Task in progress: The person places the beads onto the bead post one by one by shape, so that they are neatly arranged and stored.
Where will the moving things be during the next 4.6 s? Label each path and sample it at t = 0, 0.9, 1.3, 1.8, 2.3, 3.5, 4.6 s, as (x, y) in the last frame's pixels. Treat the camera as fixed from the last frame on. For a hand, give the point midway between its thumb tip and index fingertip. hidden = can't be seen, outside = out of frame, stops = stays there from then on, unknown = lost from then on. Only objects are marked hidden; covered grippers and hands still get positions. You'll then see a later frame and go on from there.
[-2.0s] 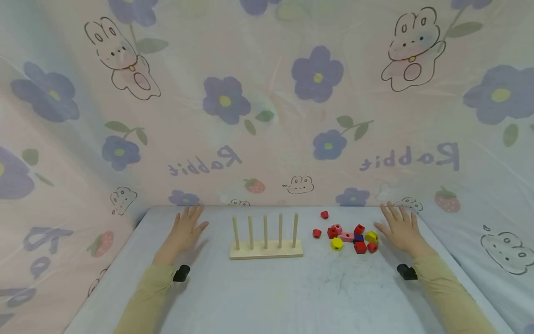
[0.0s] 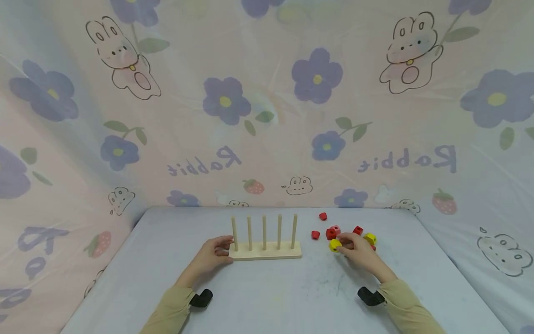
wooden five-post bead stand: (264, 250) (273, 253) (275, 254) (274, 254) (274, 254) (271, 256) (278, 253)
yellow pentagon bead: (335, 245) (334, 248) (333, 249) (326, 213) (285, 202) (241, 217) (244, 245)
left hand: (234, 250) (243, 254) stops
right hand: (341, 244) (337, 249) (337, 250) (329, 216) (288, 205) (242, 217) (249, 246)

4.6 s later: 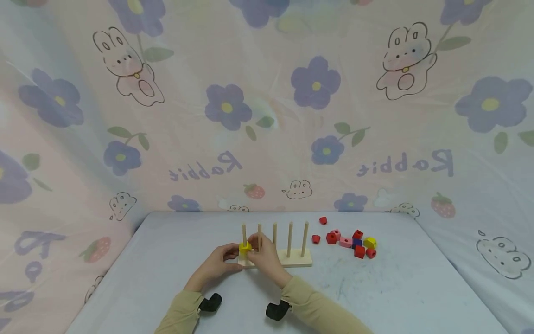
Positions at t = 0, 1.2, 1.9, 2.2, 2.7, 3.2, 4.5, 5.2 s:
yellow pentagon bead: (370, 242) (370, 242) (370, 242) (370, 242) (369, 241) (371, 241) (340, 212) (278, 215)
right hand: (249, 249) (276, 263) (347, 237) (371, 232) (376, 239) (379, 244) (342, 212) (280, 215)

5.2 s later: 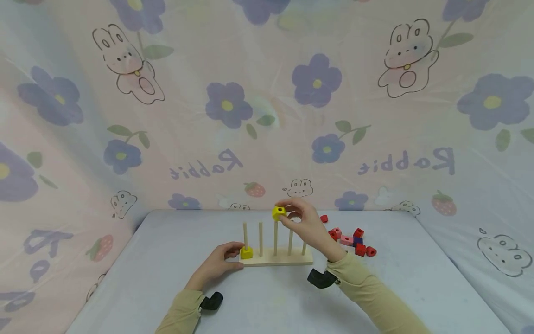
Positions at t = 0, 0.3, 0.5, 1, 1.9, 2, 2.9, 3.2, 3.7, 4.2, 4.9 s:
yellow pentagon bead: (279, 213) (259, 214) (250, 216) (243, 219) (246, 238) (246, 241) stops
right hand: (280, 213) (260, 214) (250, 217) (242, 218) (248, 237) (249, 239) (263, 249) (280, 257) (325, 238) (362, 216) (363, 226)

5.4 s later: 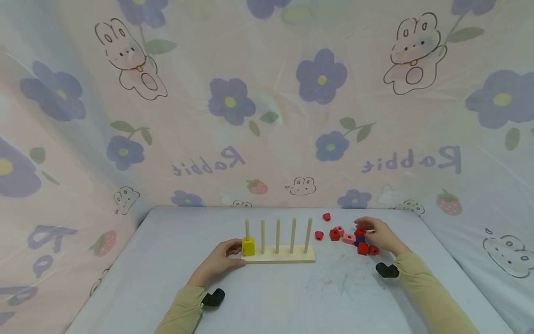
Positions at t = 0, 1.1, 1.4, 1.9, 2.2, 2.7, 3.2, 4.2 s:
red pentagon bead: (360, 232) (361, 217) (351, 206) (313, 195) (286, 199) (255, 209) (245, 216) (247, 231)
right hand: (363, 231) (366, 218) (356, 207) (316, 196) (289, 200) (258, 209) (246, 217) (251, 230)

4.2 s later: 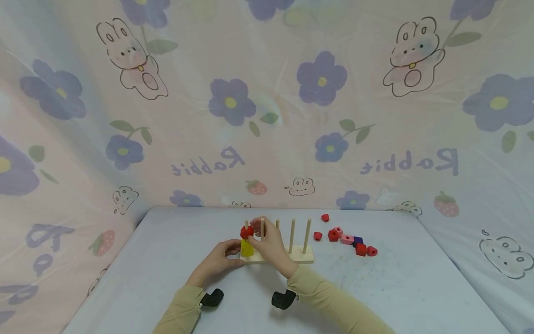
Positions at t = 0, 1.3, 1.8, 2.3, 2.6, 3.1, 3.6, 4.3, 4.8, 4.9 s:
red square bead: (360, 250) (360, 250) (360, 250) (361, 248) (361, 248) (359, 250) (349, 243) (306, 207) (276, 208) (272, 210)
right hand: (251, 231) (296, 251) (345, 240) (364, 248) (366, 248) (362, 251) (352, 243) (310, 209) (280, 209) (276, 211)

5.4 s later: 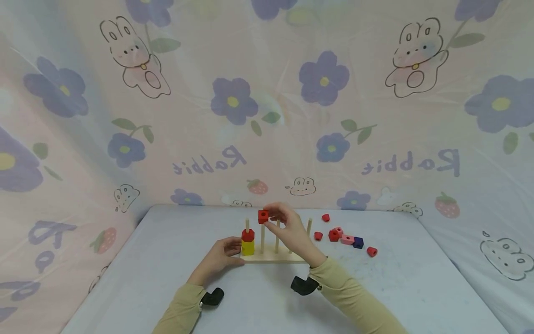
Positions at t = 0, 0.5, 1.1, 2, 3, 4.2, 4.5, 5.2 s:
red square bead: (264, 216) (263, 222) (262, 244) (263, 249) stops
red square bead: (334, 236) (334, 236) (334, 236) (334, 236) hidden (334, 235) (334, 235) (330, 225)
right hand: (267, 217) (267, 224) (267, 245) (272, 248) (320, 242) (338, 233) (337, 235) (332, 225)

